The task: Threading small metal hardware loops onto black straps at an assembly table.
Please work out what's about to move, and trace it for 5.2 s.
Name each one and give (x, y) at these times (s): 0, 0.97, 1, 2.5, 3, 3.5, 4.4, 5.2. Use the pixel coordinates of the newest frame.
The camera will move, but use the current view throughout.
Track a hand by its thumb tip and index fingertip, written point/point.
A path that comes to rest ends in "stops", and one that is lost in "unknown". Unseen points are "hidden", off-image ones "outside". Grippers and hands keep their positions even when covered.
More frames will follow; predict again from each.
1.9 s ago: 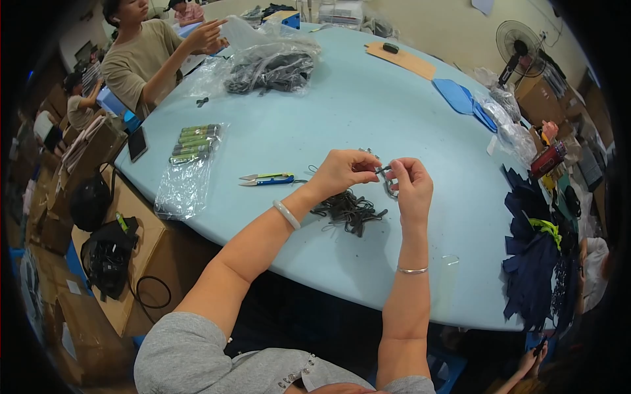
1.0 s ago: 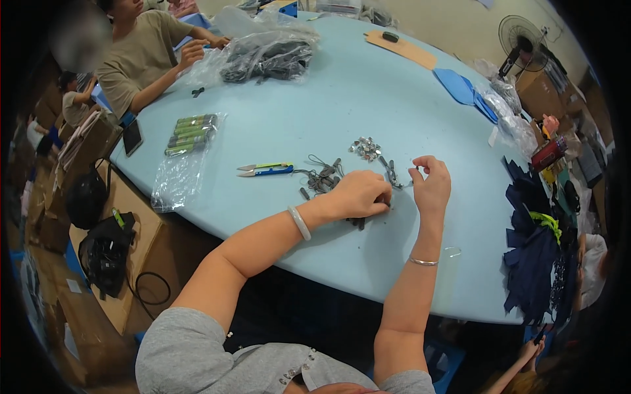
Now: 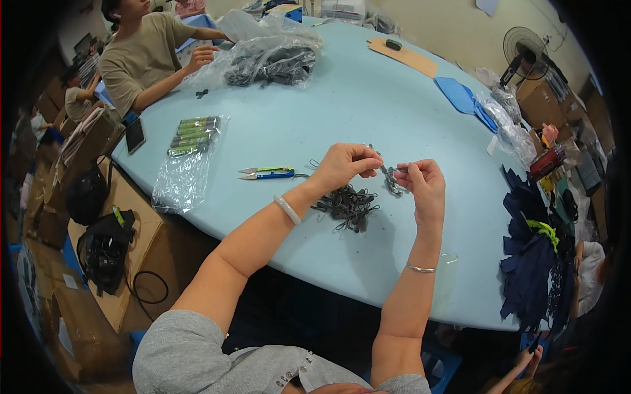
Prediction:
dark cord zipper pull: (400, 170) (394, 170) (394, 170) (389, 167) (383, 165) stops
right hand: (413, 161)/(412, 164) (396, 169)/(397, 169) (396, 169)/(397, 169) (388, 166)/(392, 165) (383, 168)/(389, 166) (384, 167)/(384, 161) (394, 160)/(388, 157) (390, 159)/(387, 162)

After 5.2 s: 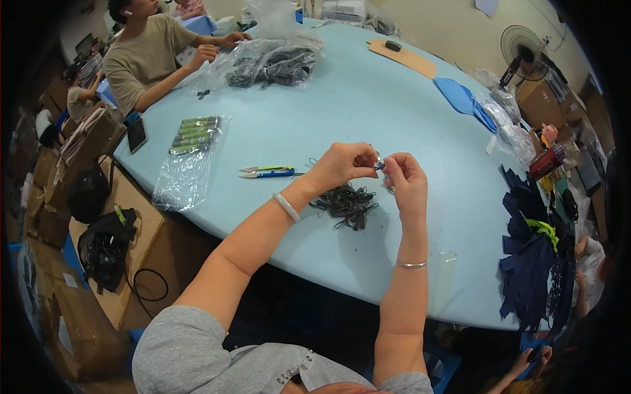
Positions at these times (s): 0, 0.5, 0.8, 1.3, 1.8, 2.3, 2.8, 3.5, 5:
dark cord zipper pull: (381, 165) (391, 159) (409, 166) hidden hidden hidden hidden hidden hidden
small metal zipper slider: (380, 162) (381, 161) (399, 172) hidden hidden hidden hidden hidden hidden
dark cord zipper pull: hidden hidden hidden (376, 176) (377, 176) (386, 176) (381, 178) (380, 180) (381, 163)
small metal zipper slider: hidden hidden hidden hidden hidden (358, 153) (376, 160) (377, 165) (382, 159)
left hand: (373, 171)/(374, 162) (381, 167)/(383, 162) (377, 184)/(377, 178) (375, 167)/(376, 167) (373, 154)/(373, 159) (360, 160)/(360, 156) (370, 161)/(374, 153) (370, 168)/(376, 159) (377, 158)/(380, 156)
right hand: (389, 158)/(386, 161) (407, 151)/(403, 155) (424, 154)/(422, 158) (382, 162)/(378, 161) (377, 166)/(375, 166) (388, 162)/(386, 163) (382, 166)/(381, 169) (380, 169)/(378, 171) (384, 161)/(384, 162)

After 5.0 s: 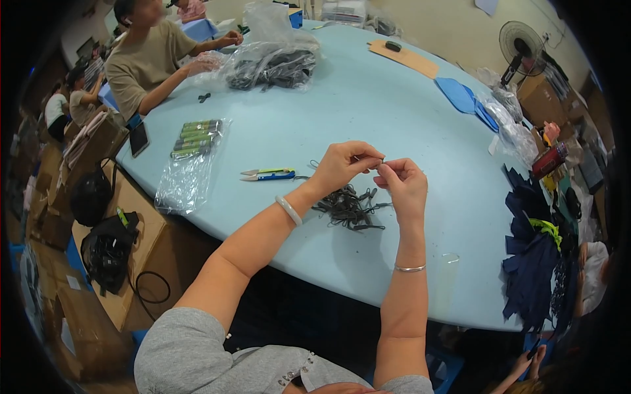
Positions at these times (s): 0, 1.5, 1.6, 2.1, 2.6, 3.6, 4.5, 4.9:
dark cord zipper pull: (382, 165) (396, 164) (397, 164) hidden hidden hidden hidden hidden
dark cord zipper pull: hidden hidden hidden (390, 205) (376, 157) (385, 167) (377, 163) (376, 158)
left hand: (377, 160)/(380, 158) (383, 173)/(385, 172) (386, 174)/(384, 175) (384, 206)/(384, 200) (379, 158)/(383, 157) (367, 164)/(369, 159) (368, 156)/(375, 148) (366, 155)/(374, 150)
right hand: (384, 163)/(384, 164) (409, 153)/(405, 162) (411, 151)/(407, 161) (420, 158)/(419, 156) (383, 165)/(384, 163) (389, 163)/(387, 164) (381, 162)/(378, 166) (379, 160)/(377, 163)

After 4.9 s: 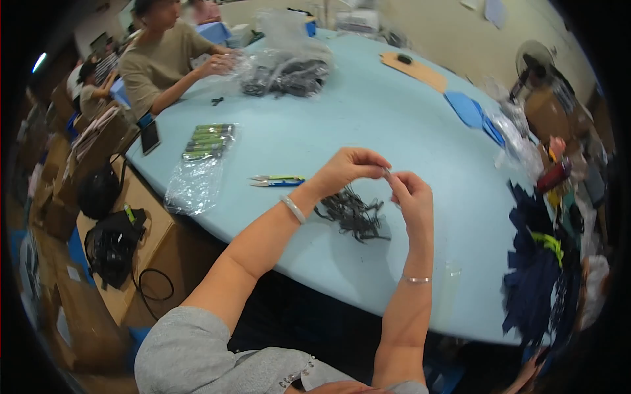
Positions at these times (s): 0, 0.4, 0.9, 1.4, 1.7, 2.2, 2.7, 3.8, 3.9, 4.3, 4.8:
small metal zipper slider: (387, 170) (394, 179) (394, 178) (392, 179) (394, 178) (391, 174) (390, 176) (390, 178) (396, 181) stops
left hand: (379, 171)/(386, 167) (385, 181)/(391, 176) (388, 180)/(393, 175) (386, 178)/(391, 167) (389, 178)/(393, 171) (387, 169)/(392, 168) (386, 169)/(388, 167) (385, 182)/(388, 176) (392, 186)/(394, 179) (372, 168)/(375, 165) (376, 165)/(382, 159)
right hand: (391, 177)/(388, 180) (395, 181)/(393, 186) (395, 182)/(397, 183) (395, 183)/(396, 181) (397, 177)/(400, 178) (392, 182)/(393, 177) (396, 177)/(398, 175) (394, 175)/(395, 170) (401, 179)/(401, 173) (390, 163)/(391, 165) (411, 164)/(413, 167)

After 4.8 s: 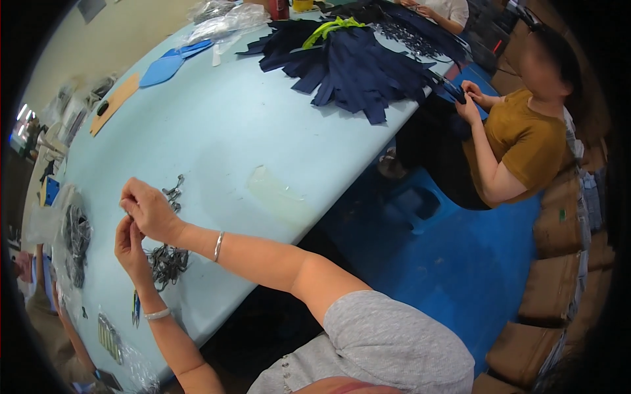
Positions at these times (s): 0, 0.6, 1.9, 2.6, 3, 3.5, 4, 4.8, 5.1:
dark cord zipper pull: (129, 212) (144, 209) hidden hidden hidden hidden hidden hidden hidden
dark cord zipper pull: hidden hidden hidden hidden (174, 219) (153, 212) (153, 212) (157, 209) (152, 216)
left hand: (131, 225)/(130, 214) (144, 218)/(149, 214) (149, 223)/(142, 209) (143, 219)/(142, 211) (143, 215)/(146, 209) (156, 217)/(162, 214) (141, 213)/(146, 207) (143, 217)/(149, 214) (144, 217)/(149, 214)
right hand: (125, 204)/(128, 201) (138, 194)/(141, 199) (163, 185)/(158, 184) (163, 195)/(161, 194) (170, 215)/(170, 212) (148, 210)/(151, 206) (150, 213)/(150, 210) (152, 206)/(158, 209) (149, 212)/(156, 215)

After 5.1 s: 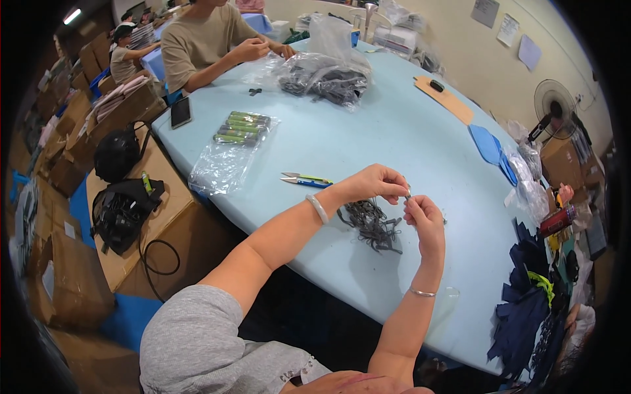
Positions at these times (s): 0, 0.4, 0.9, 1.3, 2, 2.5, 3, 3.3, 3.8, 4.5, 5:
dark cord zipper pull: (407, 199) (410, 196) (410, 195) (410, 195) (410, 198) (414, 203) (412, 205) (412, 204) (419, 192) (417, 204) (413, 205)
small metal zipper slider: (407, 194) (411, 192) (409, 189) (410, 191) (409, 195) (412, 200) (410, 202) (410, 201) (422, 189) hidden hidden
left hand: (405, 191)/(406, 194) (405, 193)/(410, 191) (403, 186)/(409, 183) (403, 187)/(408, 183) (405, 200)/(407, 192) (404, 204)/(409, 197) (404, 210)/(411, 200) (404, 211)/(409, 201) (412, 200)/(424, 182) (260, 94)/(255, 92) (252, 96)/(248, 94)
right hand: (412, 197)/(407, 202) (414, 196)/(411, 198) (414, 195)/(412, 197) (416, 196)/(414, 199) (413, 198)/(411, 201) (412, 202)/(412, 205) (413, 206)/(412, 209) (412, 205)/(411, 209) (423, 194)/(416, 200) (415, 207)/(411, 214) (410, 210)/(408, 214)

